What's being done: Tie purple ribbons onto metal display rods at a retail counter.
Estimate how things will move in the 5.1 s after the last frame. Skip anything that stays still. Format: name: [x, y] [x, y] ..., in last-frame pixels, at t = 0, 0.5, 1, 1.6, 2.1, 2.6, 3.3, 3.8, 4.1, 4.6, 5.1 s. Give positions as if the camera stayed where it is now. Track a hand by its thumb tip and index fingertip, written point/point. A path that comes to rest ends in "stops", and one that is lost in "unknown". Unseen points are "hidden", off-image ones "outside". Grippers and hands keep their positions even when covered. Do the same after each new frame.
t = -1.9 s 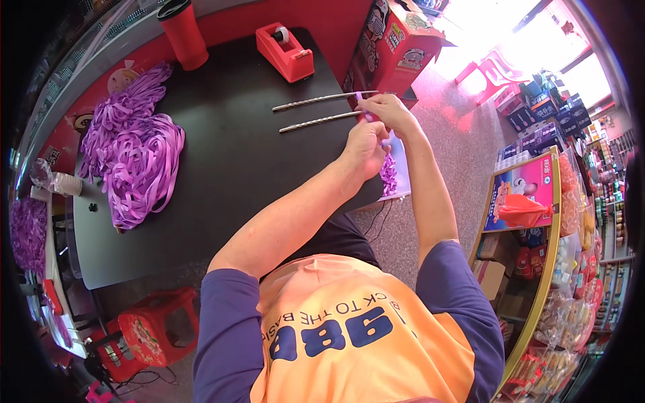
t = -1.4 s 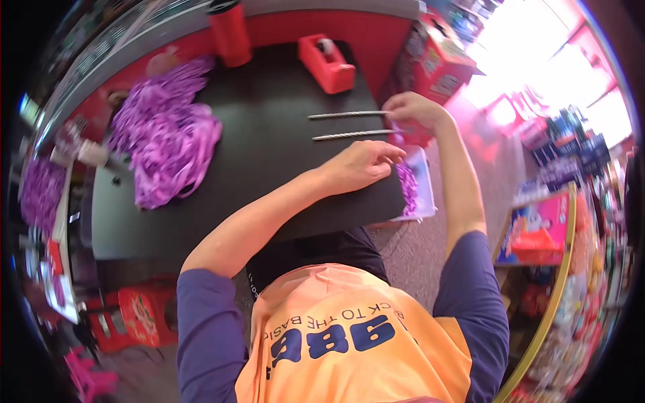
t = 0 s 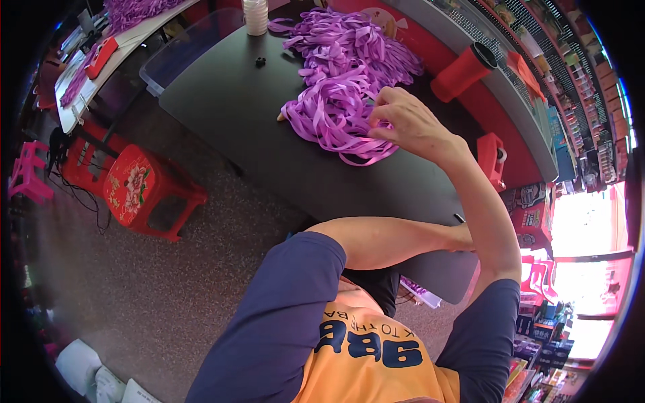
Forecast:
purple ribbon loop: hidden [519, 124] [513, 249] [449, 240] [506, 233] [478, 263] [475, 325] [492, 249] [475, 238] [474, 236] [469, 236]
purple ribbon loop: hidden [421, 152] [415, 215] [404, 210] [465, 205] [489, 188] [374, 134] [402, 159] stops
left hand: [500, 247]/[492, 247] [490, 242]/[492, 242] [495, 215]/[500, 247] [481, 237]/[478, 255] [485, 238]/[485, 232] [500, 159]/[507, 159] [414, 59]/[423, 58] [502, 215]/[502, 208] [492, 218]/[492, 213] [489, 228]/[487, 223] [488, 227]/[484, 222]
right hand: [373, 127]/[375, 118] [604, 115]/[595, 91] [582, 257]/[580, 247] [454, 248]/[462, 238] [512, 231]/[510, 226] [494, 256]/[494, 249] [505, 320]/[504, 315] [505, 242]/[504, 237] [485, 240]/[485, 235] [478, 238]/[477, 232] [473, 228]/[472, 223]

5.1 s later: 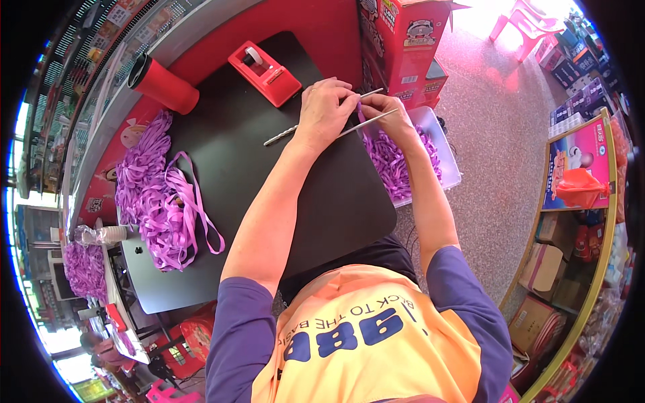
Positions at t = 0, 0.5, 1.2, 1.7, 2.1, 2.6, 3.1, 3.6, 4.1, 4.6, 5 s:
purple ribbon loop: [363, 123] [362, 130] [356, 142] [356, 140] [354, 141] [354, 138] [354, 133] [361, 132] [355, 132] [360, 133] [363, 135]
right hand: [360, 109]/[357, 104] [371, 145]/[372, 142] [361, 176]/[360, 174] [366, 179]/[368, 176] [360, 179]/[362, 173] [366, 169]/[364, 167] [382, 152]/[380, 148] [353, 113]/[342, 110] [348, 119]/[343, 108] [373, 154]/[373, 150] [382, 157]/[377, 159]

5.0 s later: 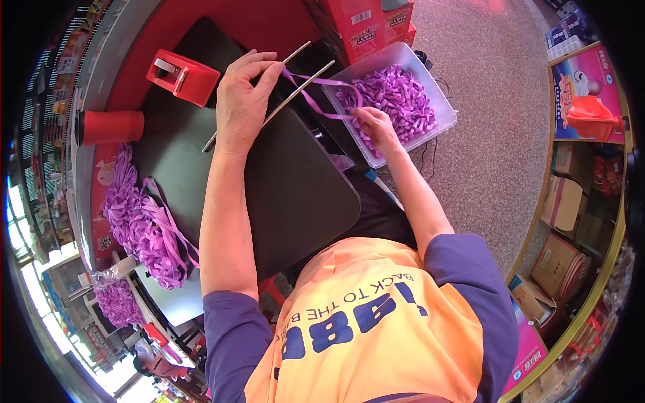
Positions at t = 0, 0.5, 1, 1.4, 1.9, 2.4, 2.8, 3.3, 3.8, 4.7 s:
purple ribbon loop: [322, 96] [323, 96] [320, 98] [331, 106] [371, 142] [251, 10] [288, 39] [332, 71] [336, 109] [293, 48]
left hand: [279, 67]/[278, 64] [280, 67]/[279, 64] [280, 67]/[280, 63] [284, 63]/[282, 59] [295, 54]/[295, 56] [295, 72]/[298, 61] [290, 73]/[289, 65] [289, 74]/[289, 63] [289, 70]/[290, 56] [293, 71]/[291, 62]
right hand: [358, 111]/[354, 114] [359, 102]/[354, 100] [350, 127]/[349, 121] [376, 166]/[376, 161] [465, 279]/[450, 252] unknown

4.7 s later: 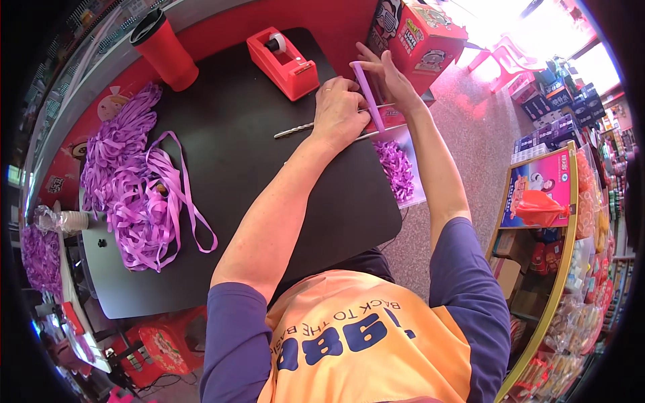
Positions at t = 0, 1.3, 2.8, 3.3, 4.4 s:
purple ribbon loop: [370, 99] [375, 116] stops
left hand: [364, 115]/[363, 108] [395, 127]/[401, 134] [374, 115]/[396, 114] [386, 118]/[415, 112] [381, 116]/[400, 113]
right hand: [387, 51]/[350, 63] [415, 119]/[385, 128] [298, 56]/[295, 50] [298, 47]/[306, 52] [313, 65]/[317, 69]

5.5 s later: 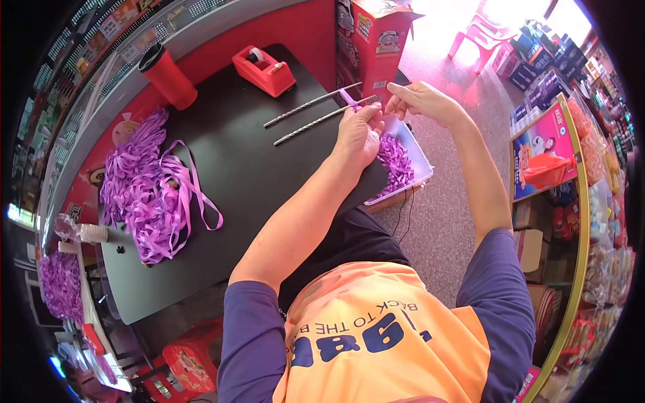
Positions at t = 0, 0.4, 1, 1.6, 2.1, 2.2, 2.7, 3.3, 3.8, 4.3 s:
piece of clear tape: [384, 92] [383, 99] [381, 102] [395, 96] [348, 93] [349, 95] [349, 96] [365, 101] hidden hidden
left hand: [375, 104]/[372, 101] [378, 103]/[368, 100] [378, 102]/[373, 99] [379, 105]/[371, 100] [387, 120]/[365, 97] [387, 119]/[365, 97] [388, 120]/[366, 97] [386, 116]/[369, 96] [381, 120]/[371, 102] [380, 122]/[369, 101]
right hand: [387, 83]/[389, 111] [383, 79]/[381, 109] [396, 84]/[382, 104] [401, 94]/[396, 94] [346, 95]/[354, 94] [346, 95]/[355, 95] [346, 98]/[353, 95] [360, 79]/[361, 89] [358, 110]/[343, 105] [357, 98]/[350, 102]

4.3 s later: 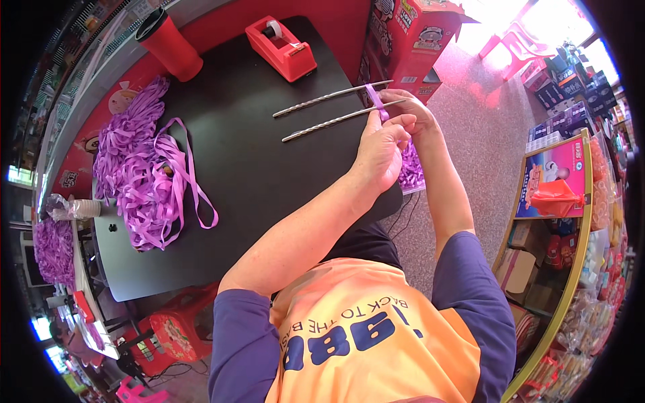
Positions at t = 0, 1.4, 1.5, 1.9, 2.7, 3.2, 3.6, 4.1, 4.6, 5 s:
purple ribbon loop: [377, 102] [377, 100] [376, 101] [377, 101] [377, 101] [379, 102] [381, 102] [377, 100] [378, 101] [415, 91]
left hand: [407, 133]/[399, 103] [403, 132]/[397, 106] [403, 133]/[397, 106] [402, 133]/[396, 105] [406, 134]/[399, 107] [410, 133]/[397, 102] [410, 133]/[399, 105] [411, 131]/[406, 106] [386, 148]/[381, 126] [377, 141]/[367, 100]
right hand: [383, 93]/[375, 95] [397, 87]/[391, 93] [395, 88]/[389, 92] [386, 92]/[380, 93] [396, 92]/[394, 93] [376, 92]/[384, 91] [385, 93]/[388, 93] [376, 95]/[381, 104] [367, 86]/[363, 86] [405, 81]/[404, 84]

